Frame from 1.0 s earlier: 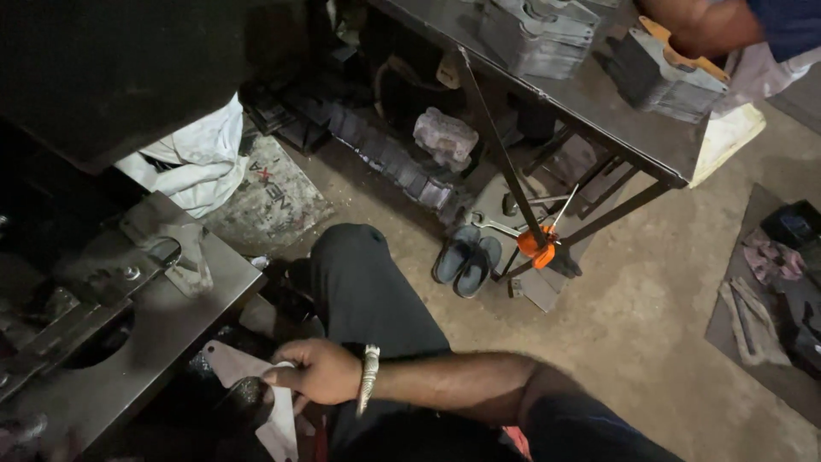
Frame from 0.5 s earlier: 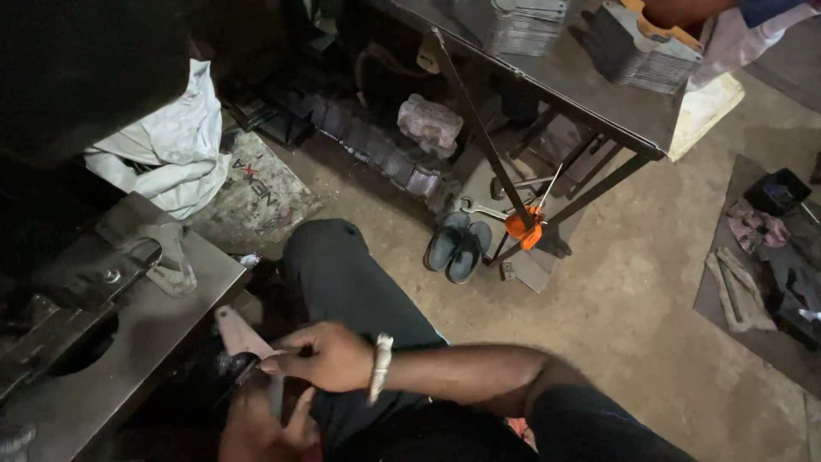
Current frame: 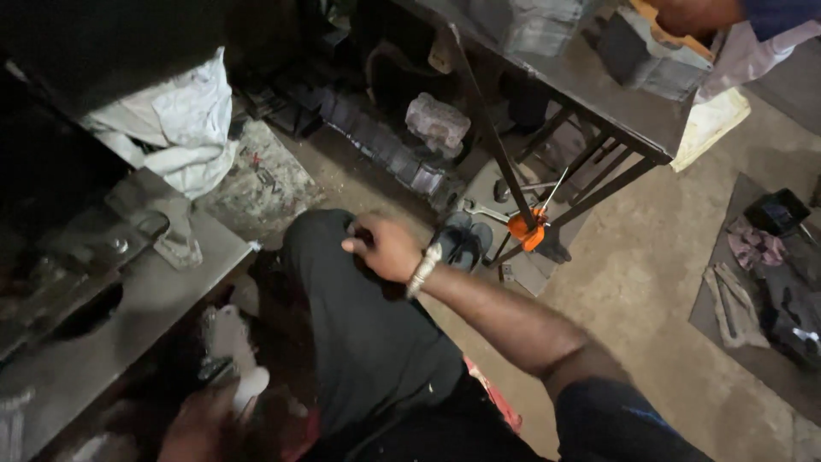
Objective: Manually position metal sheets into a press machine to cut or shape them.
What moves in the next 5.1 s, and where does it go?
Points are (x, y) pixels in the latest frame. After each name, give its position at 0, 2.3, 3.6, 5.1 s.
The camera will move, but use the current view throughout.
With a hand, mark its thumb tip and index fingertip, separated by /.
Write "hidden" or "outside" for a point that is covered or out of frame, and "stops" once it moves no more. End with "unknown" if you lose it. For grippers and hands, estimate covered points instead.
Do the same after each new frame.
flat notched metal plate: (241, 372) hidden (279, 354) (293, 353)
right hand: (346, 242)/(354, 230) (398, 291)/(398, 282) (421, 355)/(419, 342) (427, 350)/(426, 337)

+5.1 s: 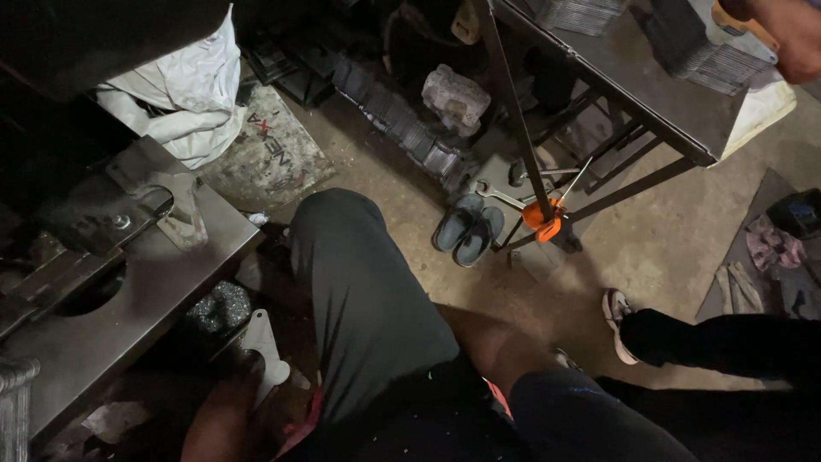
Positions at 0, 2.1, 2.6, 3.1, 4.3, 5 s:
flat notched metal plate: (267, 363) hidden hidden (271, 389) (162, 430) outside
right hand: (411, 359)/(409, 345) (417, 345)/(418, 332) (461, 338)/(462, 325) (428, 284)/(429, 275) (225, 393)/(200, 377) (198, 399)/(165, 414)

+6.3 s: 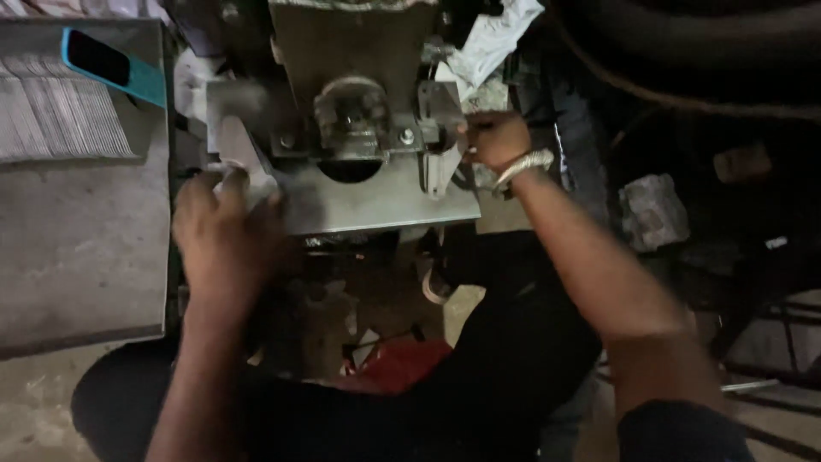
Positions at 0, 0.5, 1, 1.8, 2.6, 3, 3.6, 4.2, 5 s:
flat notched metal plate: (250, 173) (250, 173) (250, 173) (259, 165) (356, 195) (361, 189) (350, 186) (371, 197) (368, 193)
flat notched metal plate: hidden hidden hidden hidden (202, 203) (202, 203) (202, 203) (202, 203) (293, 206)
left hand: (277, 209)/(245, 175) (277, 236)/(239, 196) (254, 234)/(238, 197) (257, 204)/(251, 183) (360, 236)/(352, 210) (367, 233)/(360, 207) (360, 228)/(356, 206) (244, 222)/(219, 193) (308, 248)/(308, 213)
right hand: (457, 130)/(460, 123) (472, 128)/(487, 110) (423, 175)/(446, 158) (451, 132)/(492, 90) (447, 135)/(453, 122) (407, 148)/(409, 144) (380, 221)/(348, 192) (367, 171)/(363, 189) (366, 173)/(373, 189)

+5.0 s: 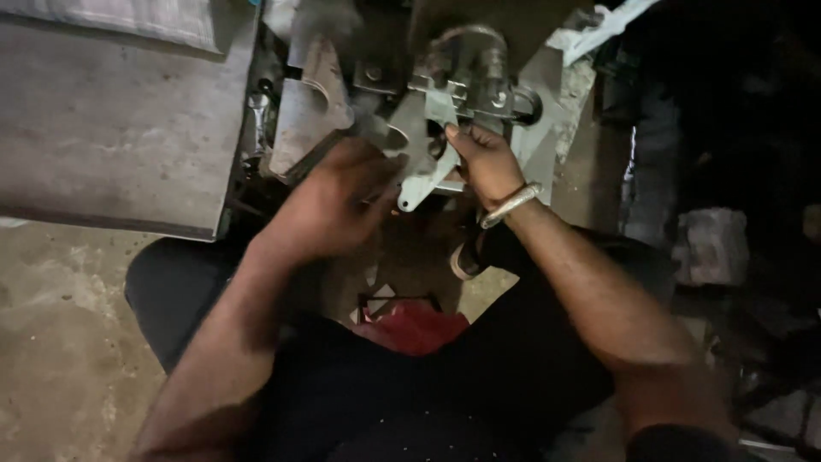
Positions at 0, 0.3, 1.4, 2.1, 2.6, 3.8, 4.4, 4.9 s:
flat notched metal plate: (448, 151) (524, 150) (529, 116) (529, 116) (529, 116) hidden hidden hidden
flat notched metal plate: (408, 139) (442, 146) (419, 140) (425, 156) (428, 149) hidden hidden hidden
flat notched metal plate: (328, 109) (328, 109) (328, 109) (328, 109) (321, 99) (439, 155) (448, 158) (452, 156)
left hand: (386, 191)/(396, 154) (434, 186)/(441, 148) (437, 191)/(432, 158) (306, 161)/(301, 126) (338, 151)/(338, 119) (434, 203)/(428, 178) (374, 171)/(350, 127) (318, 342)/(313, 317)
right hand: (452, 130)/(453, 149) (542, 146)/(536, 137) (445, 182)/(426, 151) (439, 131)/(430, 143) (441, 136)/(438, 144) (477, 158)/(471, 129) (454, 159)/(470, 170) (462, 138)/(457, 141)

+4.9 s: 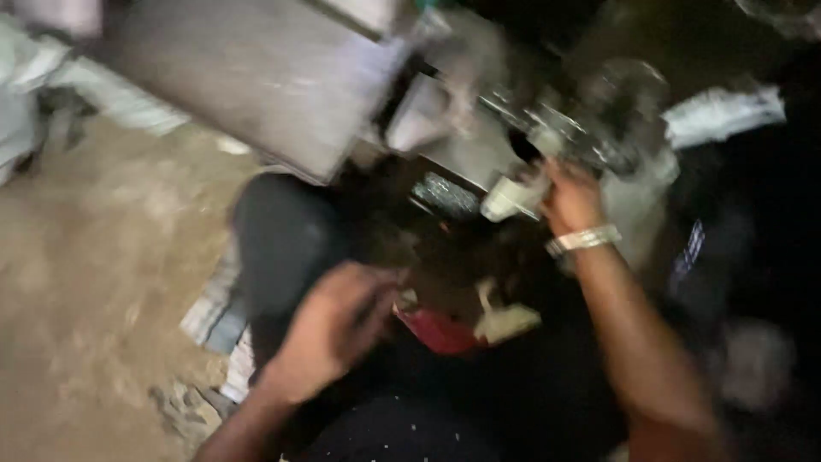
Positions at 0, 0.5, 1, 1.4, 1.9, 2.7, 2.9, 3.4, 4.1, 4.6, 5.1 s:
flat notched metal plate: (539, 177) (536, 185) (551, 199) (658, 180) (641, 163) (640, 163) (640, 163) (640, 163) hidden hidden hidden
flat notched metal plate: (449, 113) (449, 113) (446, 95) (540, 163) (550, 159) (544, 178) (535, 188) (541, 167) (626, 179) (676, 157) (676, 157)
flat notched metal plate: hidden hidden hidden (484, 98) (484, 98) (484, 98) (484, 98) (484, 98) (557, 163) (565, 164) (552, 145)
left hand: (393, 304)/(396, 280) (430, 148)/(433, 131) (420, 124)/(437, 98) (502, 211)/(535, 181) (520, 202)/(536, 174) (528, 217)/(530, 175) (465, 135)/(459, 107) (413, 139)/(427, 112) (509, 198)/(526, 169) (515, 204)/(531, 171) (522, 195)/(527, 163)
right hand: (553, 164)/(547, 165) (548, 164)/(533, 173) (564, 189)/(553, 190) (675, 170)/(664, 171) (659, 154)/(660, 156) (534, 209)/(529, 180) (528, 192)/(522, 197) (540, 158)/(528, 166) (617, 185)/(615, 182) (639, 162)/(651, 159) (528, 192)/(533, 148)

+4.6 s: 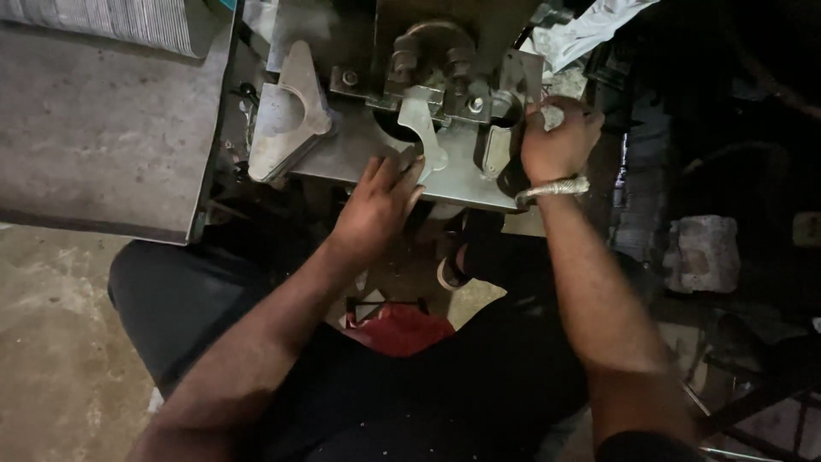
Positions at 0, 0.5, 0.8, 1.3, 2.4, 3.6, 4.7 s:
flat notched metal plate: (428, 146) (412, 130) (402, 172) (437, 156) (535, 108) (529, 100) (529, 100)
flat notched metal plate: (307, 118) (307, 118) (307, 118) (307, 118) (424, 133) (422, 163) (422, 144)
left hand: (418, 192)/(422, 155) (421, 183)/(414, 150) (390, 180)/(374, 157) (318, 159)/(317, 136) (412, 193)/(426, 168) (327, 124)/(310, 97) (312, 162)/(306, 118)
right hand: (535, 112)/(546, 106) (429, 176)/(416, 132) (428, 181)/(430, 169) (440, 128)/(435, 145) (555, 96)/(556, 89) (434, 146)/(424, 159) (437, 128)/(426, 139)

